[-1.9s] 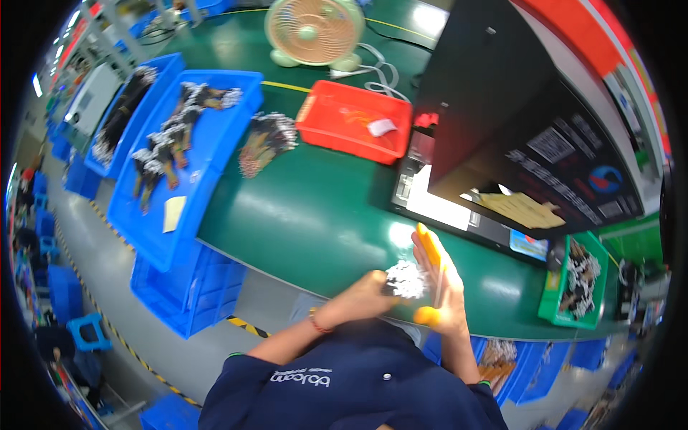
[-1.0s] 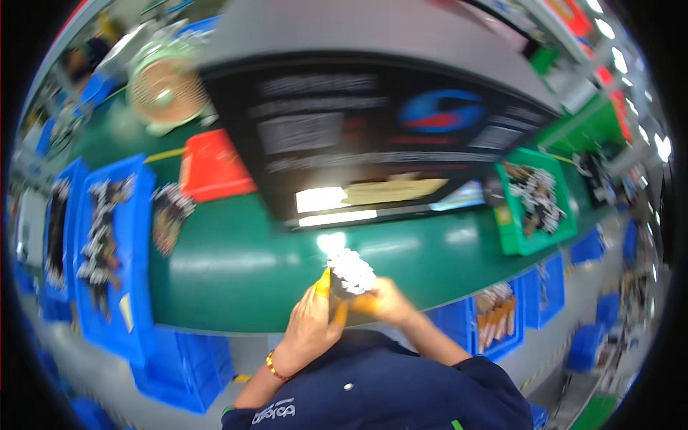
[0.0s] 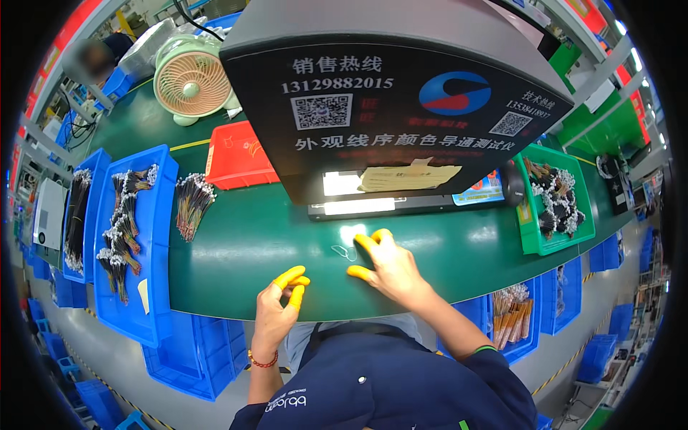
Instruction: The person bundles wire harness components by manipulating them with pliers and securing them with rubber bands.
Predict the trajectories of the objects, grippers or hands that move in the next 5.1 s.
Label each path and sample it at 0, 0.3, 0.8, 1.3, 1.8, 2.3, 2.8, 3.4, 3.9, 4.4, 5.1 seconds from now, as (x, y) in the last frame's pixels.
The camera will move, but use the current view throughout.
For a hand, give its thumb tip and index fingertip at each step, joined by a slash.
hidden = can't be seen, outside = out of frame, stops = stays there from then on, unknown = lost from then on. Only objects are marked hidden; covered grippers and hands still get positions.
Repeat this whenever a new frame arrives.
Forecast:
bundle of black wires with white connectors: hidden hidden (147, 268) (117, 265) (242, 262) (276, 265) (214, 266) (319, 279) (328, 262) (317, 256) (319, 255)
yellow rubber band: hidden hidden hidden hidden hidden hidden (308, 303) (271, 237) stops
single wire with white connector: hidden hidden hidden hidden hidden hidden hidden hidden hidden (366, 252) (352, 264)
left hand: (300, 290)/(301, 270) (263, 295)/(260, 279) (145, 275)/(140, 269) (120, 267)/(124, 258) (239, 244)/(253, 246) (281, 248)/(290, 249) (207, 246)/(214, 253) (324, 269)/(318, 249) (348, 263)/(350, 254) (335, 259)/(337, 258) (338, 257)/(341, 254)
right hand: (359, 268)/(362, 239) (344, 261)/(343, 258) (481, 153)/(483, 142) (483, 178)/(485, 165) (299, 279)/(288, 270) (305, 281)/(300, 275) (303, 292)/(302, 286) (345, 248)/(325, 251) (355, 258)/(354, 253) (366, 228)/(364, 237) (350, 242)/(351, 240)

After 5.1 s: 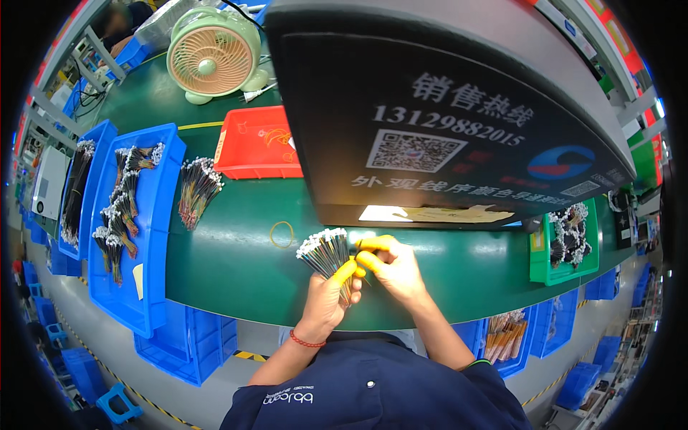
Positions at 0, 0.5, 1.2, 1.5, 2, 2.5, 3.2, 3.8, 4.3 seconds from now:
right hand: (365, 250)/(364, 247) (391, 229)/(383, 235) (392, 231)/(394, 239) (367, 255)/(364, 247) (390, 229)/(386, 234) (377, 237)/(375, 247) (368, 246)/(369, 243) (389, 226)/(386, 234) (369, 251)/(369, 245)

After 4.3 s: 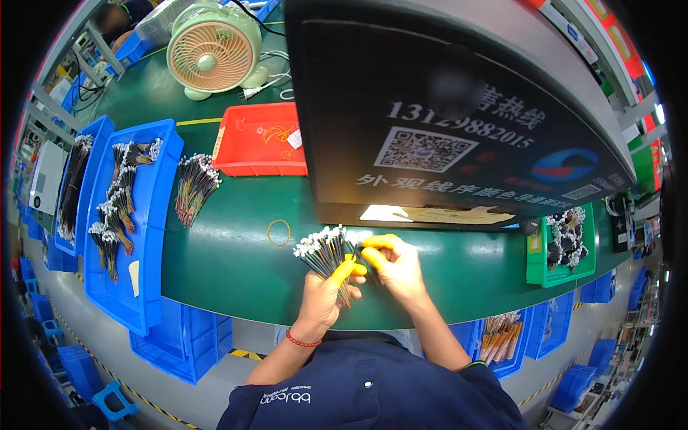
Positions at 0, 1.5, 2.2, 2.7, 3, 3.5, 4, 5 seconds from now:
right hand: (366, 250)/(366, 244) (390, 226)/(386, 232) (385, 227)/(376, 233) (361, 250)/(361, 246) (384, 228)/(381, 235) (363, 246)/(365, 241) (361, 250)/(360, 251) (392, 226)/(390, 233)

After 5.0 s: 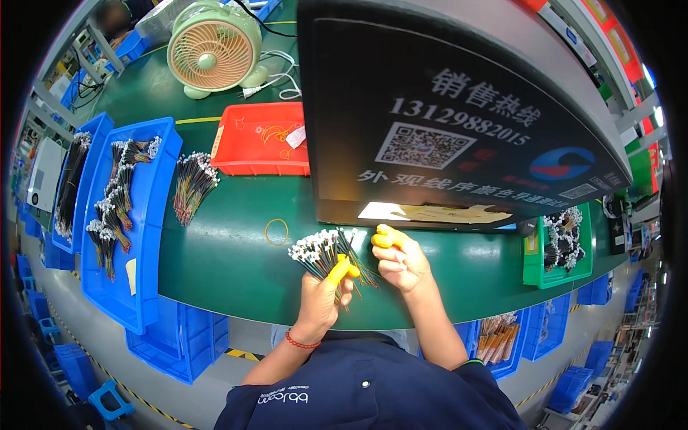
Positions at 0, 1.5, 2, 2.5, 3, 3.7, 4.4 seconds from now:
right hand: (391, 227)/(389, 234) (388, 227)/(379, 232) (360, 251)/(356, 251) (386, 227)/(385, 236) (359, 255)/(355, 251) (389, 223)/(381, 230) (387, 225)/(380, 232)

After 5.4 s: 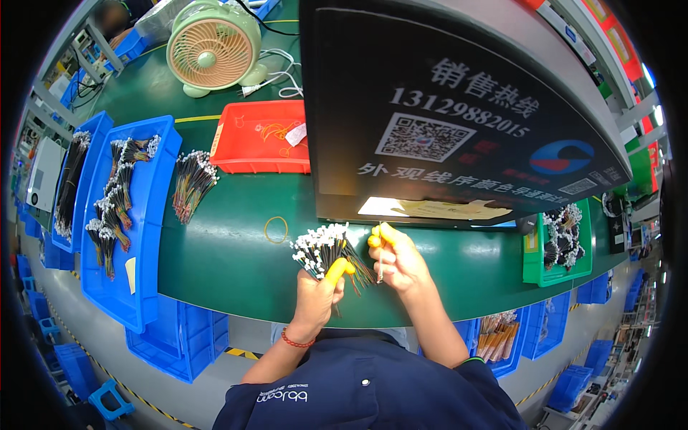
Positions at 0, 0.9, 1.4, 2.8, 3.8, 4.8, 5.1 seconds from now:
right hand: (382, 227)/(376, 234) (385, 225)/(376, 231) (367, 242)/(364, 236) (386, 229)/(378, 232) (366, 242)/(362, 242) (357, 259)/(353, 254) (386, 223)/(378, 230)

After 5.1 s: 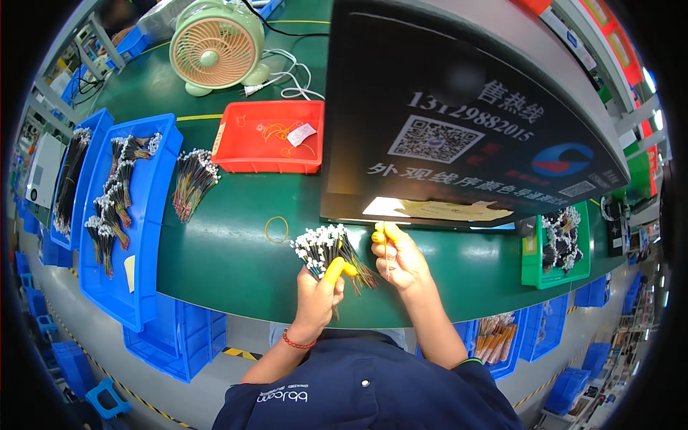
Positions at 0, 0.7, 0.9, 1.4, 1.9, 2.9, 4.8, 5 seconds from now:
bundle of black wires with white connectors: (319, 255) (328, 256) (322, 254) (321, 254) (321, 255) (293, 253) (334, 252) (336, 250)
single wire with white connector: hidden hidden hidden hidden hidden hidden (380, 254) (364, 239)
left hand: (340, 262)/(341, 257) (351, 263)/(350, 259) (343, 262)/(342, 258) (341, 261)/(343, 257) (340, 262)/(342, 259) (334, 263)/(319, 237) (350, 256)/(354, 253) (354, 256)/(357, 252)
right hand: (386, 224)/(378, 230) (358, 255)/(355, 249) (386, 225)/(378, 230) (386, 225)/(379, 228) (387, 225)/(380, 228) (383, 256)/(349, 256) (386, 222)/(380, 230) (367, 240)/(365, 237)

